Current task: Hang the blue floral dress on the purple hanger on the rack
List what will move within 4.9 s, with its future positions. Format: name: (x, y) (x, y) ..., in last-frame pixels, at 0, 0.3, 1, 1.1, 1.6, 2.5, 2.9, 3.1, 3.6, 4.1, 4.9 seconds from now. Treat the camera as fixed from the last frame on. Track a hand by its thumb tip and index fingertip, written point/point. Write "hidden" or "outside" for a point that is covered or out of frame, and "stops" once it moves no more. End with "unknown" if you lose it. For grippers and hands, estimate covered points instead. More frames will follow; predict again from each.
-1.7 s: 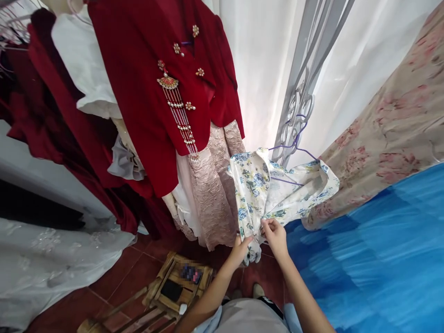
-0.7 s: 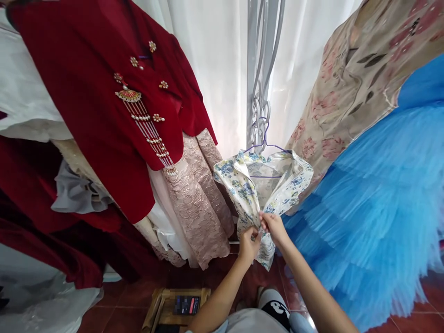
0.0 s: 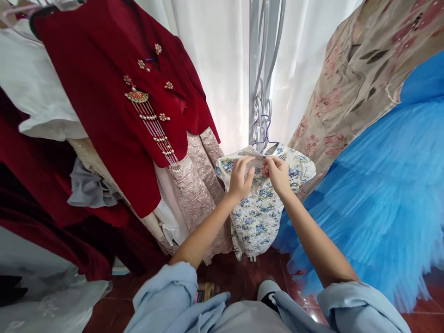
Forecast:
white dress with blue floral print: (260, 199) (258, 195) (257, 196) (256, 196) (261, 194) (267, 246) (282, 214) (271, 204) (243, 183) (260, 193) hidden
left hand: (253, 168)/(256, 161) (270, 159)/(270, 162) (270, 155)/(270, 158) (270, 153)/(271, 157) (250, 136)/(247, 141) (258, 247)/(253, 248) (248, 219)/(244, 227) (247, 216)/(238, 225) (211, 123)/(212, 121) (237, 153)/(237, 150) unknown
right hand: (266, 156)/(265, 167) (265, 161)/(263, 170) (259, 161)/(262, 166) (259, 159)/(262, 166) (248, 216)/(253, 223) (278, 230)/(283, 232) (311, 155)/(312, 159) (280, 151)/(278, 155) (280, 152)/(277, 156) (283, 151)/(285, 147) (311, 222)/(281, 219)

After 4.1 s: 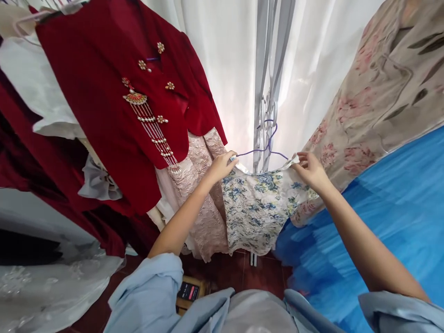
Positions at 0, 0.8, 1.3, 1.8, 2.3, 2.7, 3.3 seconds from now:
white dress with blue floral print: (259, 205) hidden hidden (258, 209) (253, 212) (253, 212) (263, 200)
right hand: (290, 163)/(293, 158) (306, 262)/(273, 246) unknown

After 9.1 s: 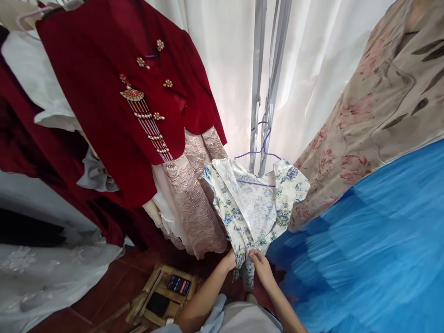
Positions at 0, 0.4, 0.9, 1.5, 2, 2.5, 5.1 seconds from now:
white dress with blue floral print: (251, 211) (253, 209) (254, 216) (253, 205) (251, 203) (251, 204) (256, 233)
right hand: (251, 253)/(250, 256) (251, 242)/(254, 249) (244, 261)/(250, 271) (250, 188)/(255, 199) (260, 166)/(263, 176) (256, 180)/(258, 186) (312, 249)/(308, 248)

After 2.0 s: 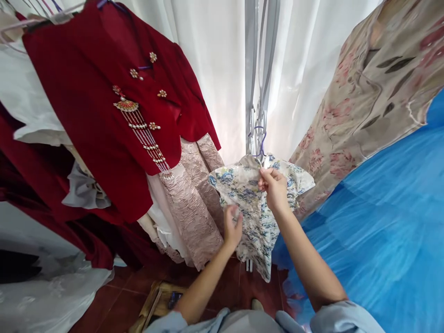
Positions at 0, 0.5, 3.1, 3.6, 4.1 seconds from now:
white dress with blue floral print: (255, 203) (254, 205) (261, 233) (272, 205) (268, 202)
left hand: (241, 216)/(239, 209) (268, 170)/(260, 175) unknown
right hand: (260, 168)/(264, 177) (256, 181)/(259, 187) (315, 242)/(311, 241) (316, 163)/(317, 168) (300, 170)/(300, 175)

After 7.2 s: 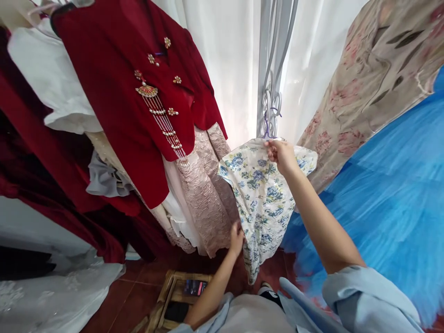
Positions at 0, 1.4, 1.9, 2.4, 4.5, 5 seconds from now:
white dress with blue floral print: (264, 192) (250, 191) (270, 246) (295, 245) hidden hidden
right hand: (269, 139)/(266, 144) (255, 219)/(254, 216) (274, 250)/(283, 255) (302, 236)/(325, 240) (271, 289)/(234, 267) (271, 266)/(259, 255)

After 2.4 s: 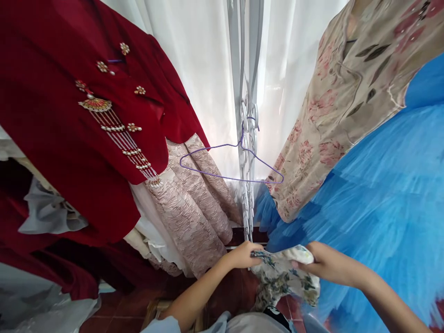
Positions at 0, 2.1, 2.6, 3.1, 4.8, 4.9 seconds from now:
white dress with blue floral print: (284, 276) hidden hidden (249, 212) (260, 198) (260, 198)
purple wire hanger: (236, 154) hidden hidden (257, 153) stops
right hand: (291, 266)/(316, 268) outside (258, 308)/(245, 290) (251, 244)/(251, 243) unknown

